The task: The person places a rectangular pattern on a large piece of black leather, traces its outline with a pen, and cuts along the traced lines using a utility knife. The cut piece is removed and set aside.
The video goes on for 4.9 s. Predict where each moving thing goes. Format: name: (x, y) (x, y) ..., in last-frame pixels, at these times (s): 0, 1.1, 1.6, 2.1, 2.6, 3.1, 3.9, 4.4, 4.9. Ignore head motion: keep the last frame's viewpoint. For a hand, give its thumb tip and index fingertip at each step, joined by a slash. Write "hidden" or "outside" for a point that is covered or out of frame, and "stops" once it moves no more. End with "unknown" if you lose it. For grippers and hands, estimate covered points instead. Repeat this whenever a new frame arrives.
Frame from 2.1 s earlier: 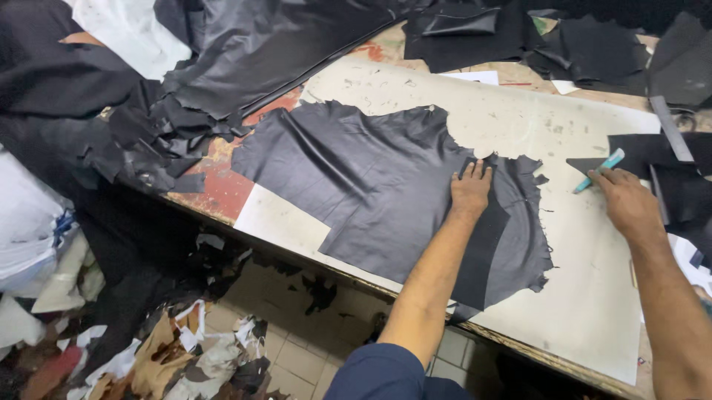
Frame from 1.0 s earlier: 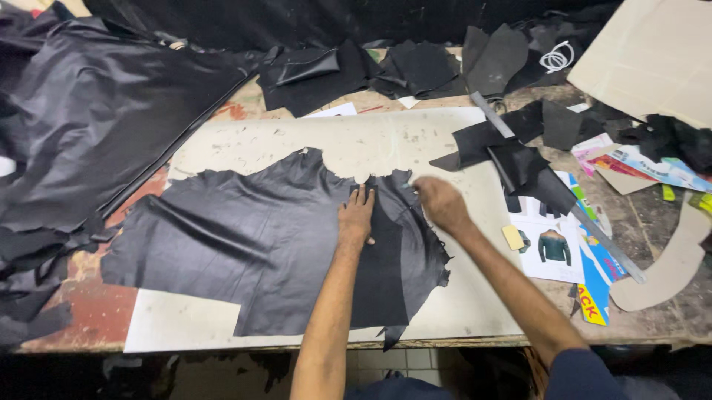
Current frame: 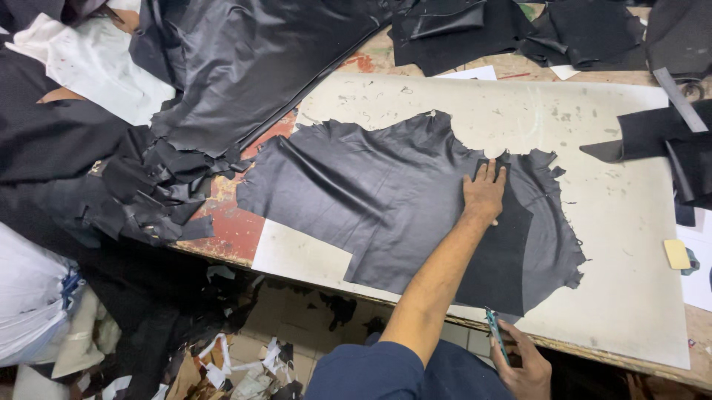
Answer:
teal utility knife: (497, 337) (611, 307) (628, 291) stops
large black leather hide: (406, 209) (406, 209) (406, 209) (404, 202) (409, 200) (395, 190) (401, 212) (389, 203) (390, 211)
black pattern piece with curved notch: (501, 250) (494, 247) (493, 248) (489, 238) (501, 232) (491, 230) stops
left hand: (493, 214)/(503, 166) (485, 222)/(501, 164) (485, 224)/(500, 164) (447, 217)/(436, 178) (246, 198)/(226, 200) (232, 204)/(227, 203) (245, 203)/(236, 201) (242, 202)/(239, 203) (238, 194)/(219, 186)
right hand: (491, 341)/(504, 319) (605, 300)/(628, 282) (525, 289)/(532, 268) (495, 266)/(497, 240) (509, 264)/(513, 239) (358, 231)/(367, 192) (396, 200)/(390, 169) (395, 235)/(401, 209) (496, 299)/(493, 276)

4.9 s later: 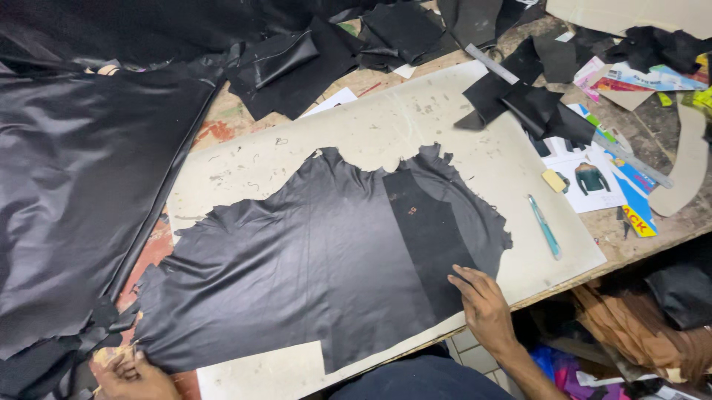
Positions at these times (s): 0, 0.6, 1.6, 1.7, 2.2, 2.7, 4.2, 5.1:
large black leather hide: (323, 261) (338, 257) stops
black pattern piece with curved notch: (429, 239) (428, 241) (340, 246) (352, 244) (352, 253) (352, 253) (427, 237) (428, 236)
wide black rectangular pattern piece: (545, 113) (545, 113) (479, 201) (484, 199) (484, 199) (476, 217) (487, 94) (487, 94)
left hand: (136, 350)/(101, 358) (416, 281)/(405, 262) (376, 266)/(363, 251) (398, 271)/(389, 258) (559, 294)/(545, 275) (450, 293)/(399, 281) (455, 286)/(423, 247) (416, 273)/(404, 240)
right hand: (465, 294)/(452, 277) (529, 171)/(527, 153) (484, 263)/(459, 260) (492, 260)/(481, 258) (479, 233)/(481, 201) (446, 277)/(428, 259) (473, 278)/(461, 265) (475, 293)/(465, 280)

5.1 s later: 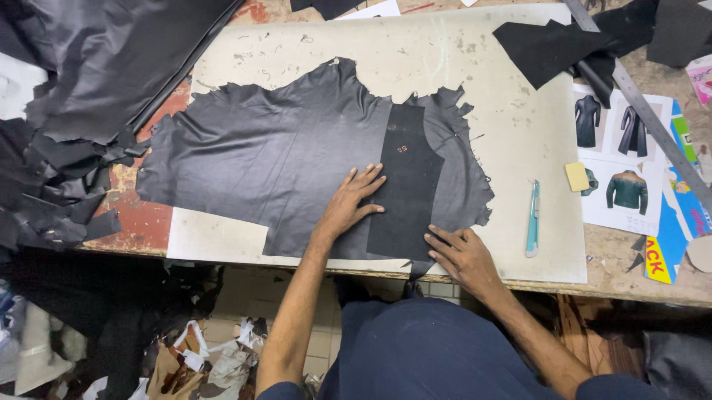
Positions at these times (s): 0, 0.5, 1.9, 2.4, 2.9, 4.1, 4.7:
left hand: (383, 212)/(386, 178) (384, 212)/(387, 177) (386, 213)/(388, 177) (389, 186)/(388, 160) (414, 120)/(416, 108) (399, 197)/(403, 193) (402, 153)/(403, 134)
right hand: (431, 255)/(427, 238) (449, 246)/(428, 235) (451, 251)/(428, 242) (433, 253)/(432, 243) (440, 263)/(425, 226) (428, 291)/(419, 251) (432, 295)/(418, 257)

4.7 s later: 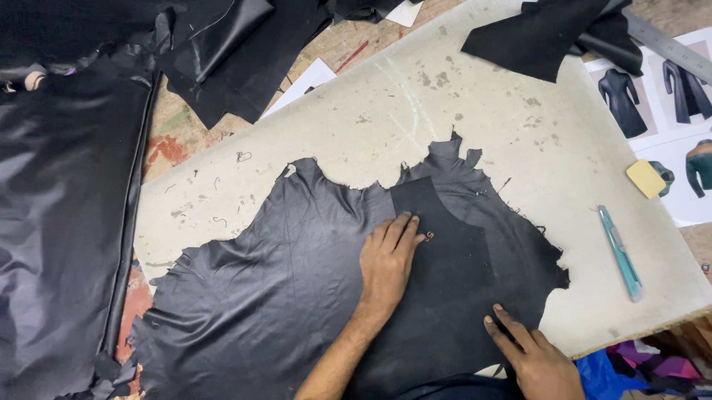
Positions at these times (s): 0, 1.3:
teal utility knife: (620, 253) (610, 226)
black pattern piece with curved notch: (445, 278) (446, 248)
left hand: (423, 236)/(414, 216) (447, 311)/(459, 276)
right hand: (525, 356)/(486, 317) (602, 235)/(619, 214)

